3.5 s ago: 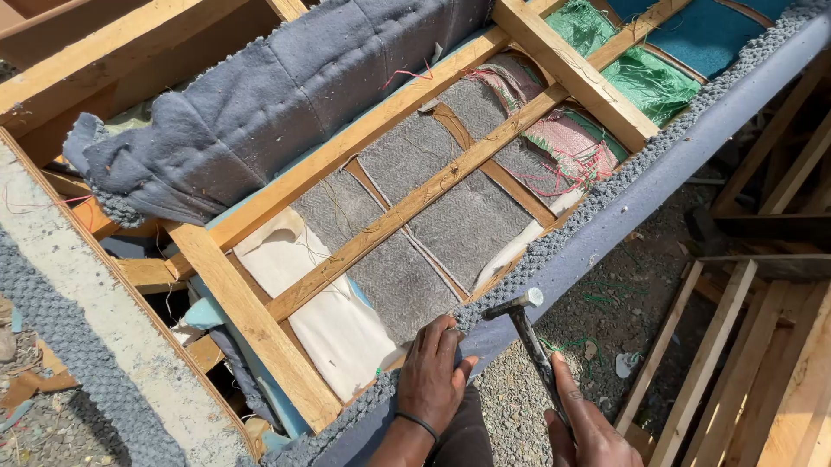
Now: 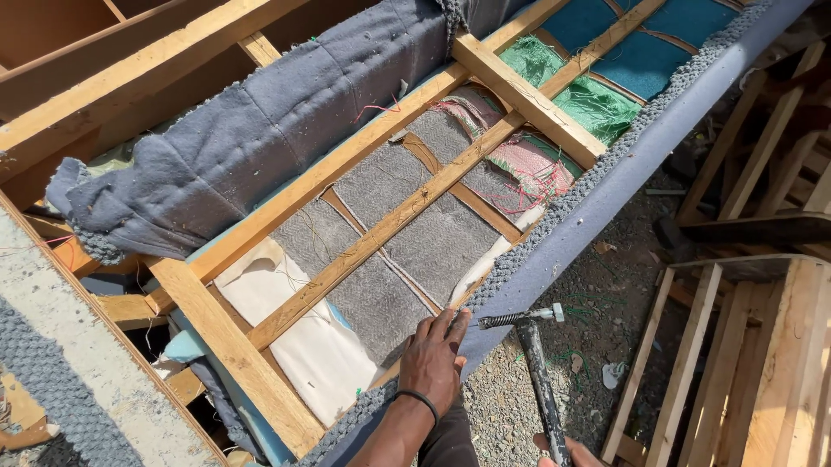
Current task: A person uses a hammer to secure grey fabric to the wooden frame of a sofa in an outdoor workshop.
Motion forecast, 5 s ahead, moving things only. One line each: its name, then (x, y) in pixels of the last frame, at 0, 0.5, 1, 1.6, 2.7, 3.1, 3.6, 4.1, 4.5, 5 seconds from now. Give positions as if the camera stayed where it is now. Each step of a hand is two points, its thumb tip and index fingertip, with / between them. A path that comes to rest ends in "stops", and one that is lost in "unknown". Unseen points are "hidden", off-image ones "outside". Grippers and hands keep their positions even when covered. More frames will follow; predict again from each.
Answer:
metal hammer with bolt head: hidden (537, 350) (531, 360) (535, 356) (576, 366) (546, 358) (551, 356) (555, 355) (558, 354) (525, 333)
left hand: (458, 362)/(468, 314) (454, 373)/(456, 331) (456, 361)/(452, 334) (459, 366)/(453, 334) (457, 365)/(451, 335) (459, 367)/(449, 336) (461, 364)/(453, 337) (478, 344)/(477, 306) (467, 357)/(461, 326) (467, 355)/(469, 317)

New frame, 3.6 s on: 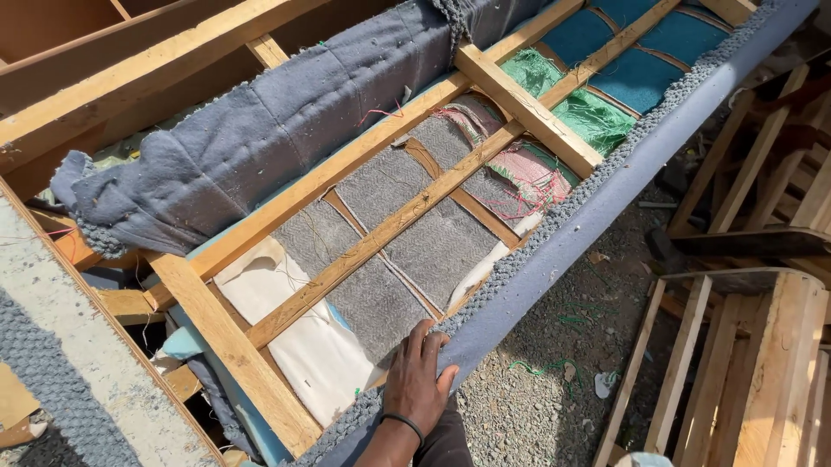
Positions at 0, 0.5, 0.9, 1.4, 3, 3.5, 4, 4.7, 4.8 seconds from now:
metal hammer with bolt head: (544, 359) (548, 359) (551, 358) (519, 337) (617, 348) (582, 336) (558, 328) (539, 299) (589, 296)
left hand: (455, 367)/(448, 340) (472, 348)/(472, 310) (461, 360)/(456, 329) (462, 358)/(464, 321) (470, 356)/(461, 327) (488, 343)/(481, 299) (499, 323)/(483, 301) (493, 327)/(474, 307) (489, 326)/(472, 310)

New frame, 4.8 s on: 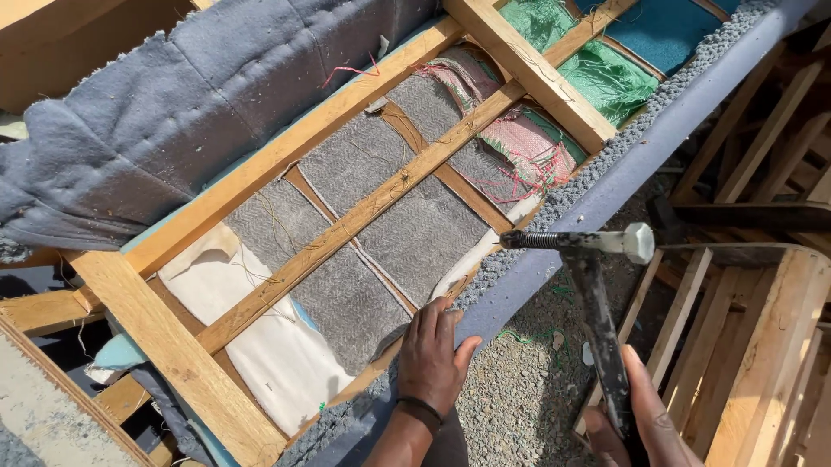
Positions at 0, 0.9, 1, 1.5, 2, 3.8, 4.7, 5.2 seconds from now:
metal hammer with bolt head: (601, 327) (516, 334) (513, 332) (543, 344) hidden (570, 313) (604, 322) (596, 306)
left hand: (480, 337)/(460, 318) (481, 340)/(468, 309) (480, 341)/(467, 310) (482, 338)/(467, 313) (492, 336)/(482, 295) (503, 328)/(492, 282) (502, 328)/(492, 286) (505, 328)/(496, 275)
right hand: (580, 445)/(619, 348) (556, 400)/(559, 347) (545, 394)/(551, 339) (549, 424)/(563, 363) unknown

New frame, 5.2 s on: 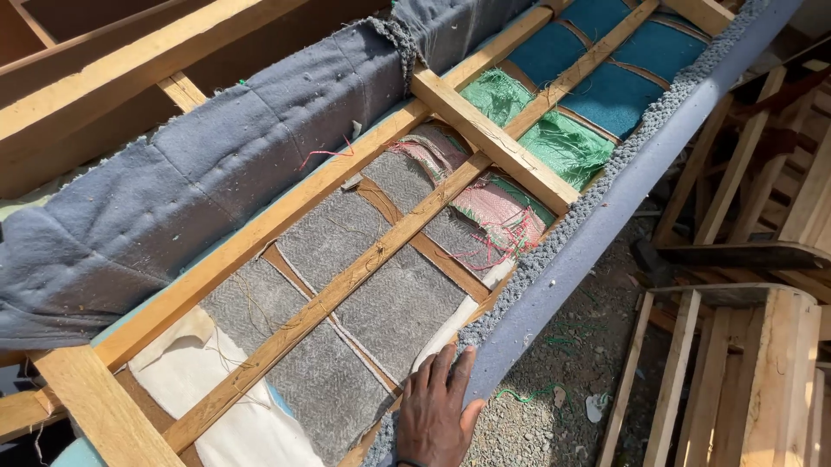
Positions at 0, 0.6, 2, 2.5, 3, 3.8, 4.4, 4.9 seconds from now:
metal hammer with bolt head: (570, 380) (558, 360) hidden (563, 346) (605, 339) (551, 352) (479, 436) outside
left hand: (484, 404)/(470, 348) (484, 404)/(470, 350) (484, 401)/(470, 348) (465, 425)/(450, 376) (463, 426)/(446, 377) (462, 424)/(448, 376) outside outside
right hand: (558, 427)/(583, 371) (587, 458)/(595, 390) unknown

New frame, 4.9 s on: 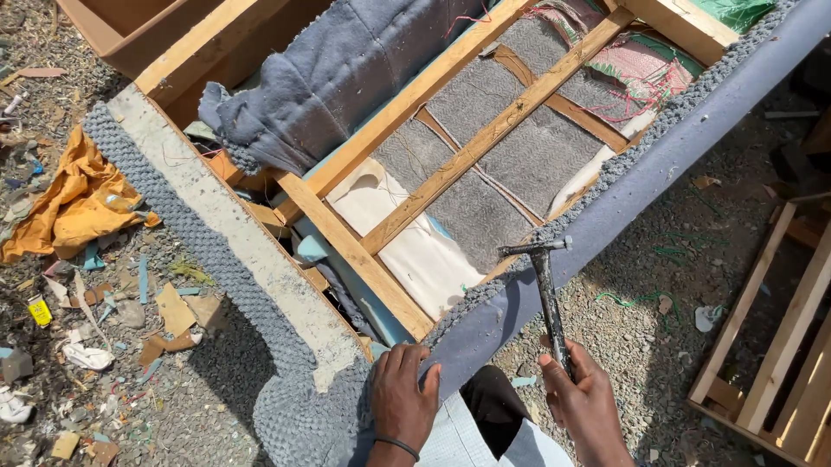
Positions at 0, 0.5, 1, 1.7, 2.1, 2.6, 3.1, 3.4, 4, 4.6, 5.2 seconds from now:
metal hammer with bolt head: (548, 296) (533, 332) (496, 383) (379, 432) (390, 448) (332, 431) (320, 419) (326, 417) (343, 436) (385, 409) (336, 418)
grey bobbled upholstery fabric: (636, 182) (636, 182) (583, 247) (527, 287) (509, 298) (500, 310) (481, 313) (493, 316) (503, 291) (510, 300) (516, 291)
left hand: (438, 367)/(430, 355) (418, 414)/(407, 398) (345, 449)/(329, 451) (331, 453)/(335, 465) (337, 449)/(325, 466) (329, 450)/outside (321, 463)/outside outside/(325, 462) (333, 464)/outside (317, 445)/(310, 447) outside
right hand: (544, 358)/(569, 338) (533, 401)/(533, 376) (492, 453)/(493, 425) outside/(395, 463) outside (310, 447)/outside (301, 442)/outside (307, 448)/outside (324, 461)/outside (368, 402)/(358, 426) (316, 443)/outside

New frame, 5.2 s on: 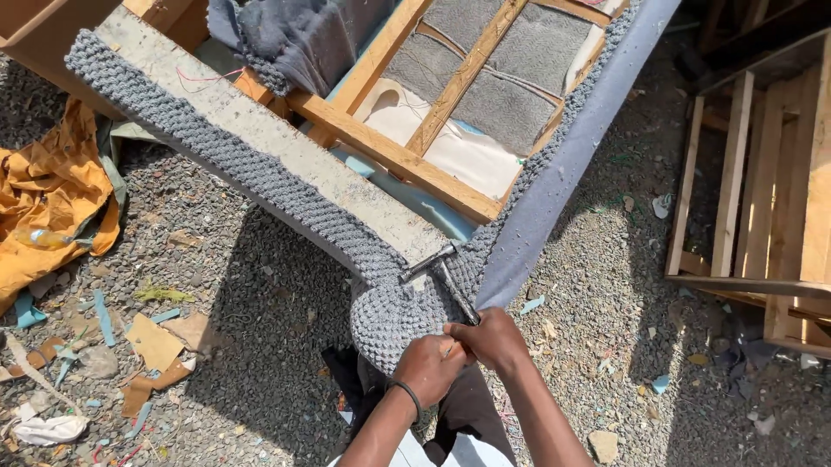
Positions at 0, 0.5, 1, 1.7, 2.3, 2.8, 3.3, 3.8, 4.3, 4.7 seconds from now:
metal hammer with bolt head: (457, 294) (456, 297) (484, 309) (485, 237) (475, 302) (495, 262) (525, 312) (508, 322) (519, 324) (501, 332)
grey bobbled upholstery fabric: (576, 145) (574, 139) (562, 144) (565, 137) (559, 129) (550, 124) (581, 126) (578, 154) stops
left hand: (469, 345)/(452, 367) (467, 348)/(446, 369) (466, 350)/(457, 373) (469, 344)/(455, 378) (469, 356)/(455, 380) (530, 392)/(516, 410) (452, 360)/(438, 369) (438, 373)/(432, 368) (463, 394)/(461, 390) (489, 336)/(485, 344)
right hand: (443, 327)/(478, 340) (453, 329)/(471, 347) (521, 320)/(501, 285) (494, 289)/(477, 235) (524, 324)/(501, 288) (521, 298)/(509, 253) (498, 333)/(499, 342) (480, 336)/(476, 347) (486, 347)/(489, 362) (475, 351)/(483, 369)

